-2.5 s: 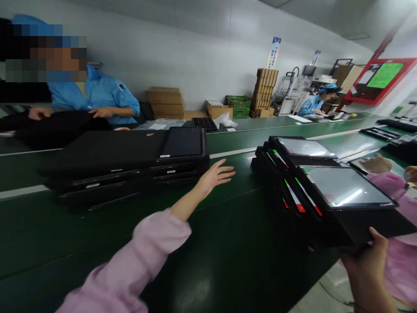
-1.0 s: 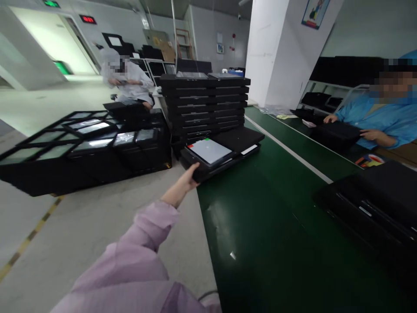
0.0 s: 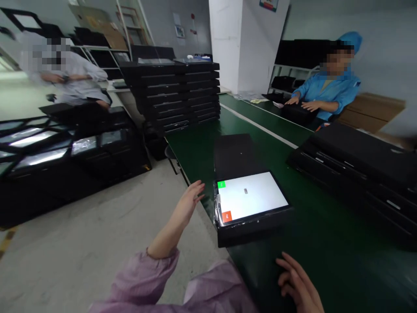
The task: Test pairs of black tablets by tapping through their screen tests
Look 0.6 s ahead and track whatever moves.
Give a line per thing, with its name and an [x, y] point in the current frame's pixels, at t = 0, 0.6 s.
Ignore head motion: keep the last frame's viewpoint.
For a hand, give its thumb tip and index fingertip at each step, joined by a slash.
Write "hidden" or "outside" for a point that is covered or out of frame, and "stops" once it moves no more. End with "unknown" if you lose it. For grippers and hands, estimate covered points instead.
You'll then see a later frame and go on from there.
left hand: [201, 183]/[202, 181] [210, 177]/[213, 178]

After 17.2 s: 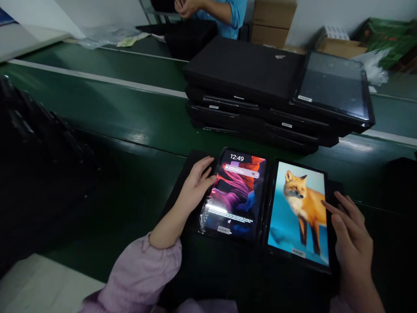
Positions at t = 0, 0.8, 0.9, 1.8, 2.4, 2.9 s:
left hand: [216, 175]/[213, 159] [209, 171]/[207, 158] [209, 172]/[208, 158] [217, 203]/[207, 171] [224, 235]/[214, 178] [221, 207]/[204, 172]
right hand: [330, 214]/[321, 203] [330, 221]/[320, 213] [330, 226]/[319, 219] [326, 255]/[313, 246] [323, 251]/[307, 244] [327, 255]/[311, 246]

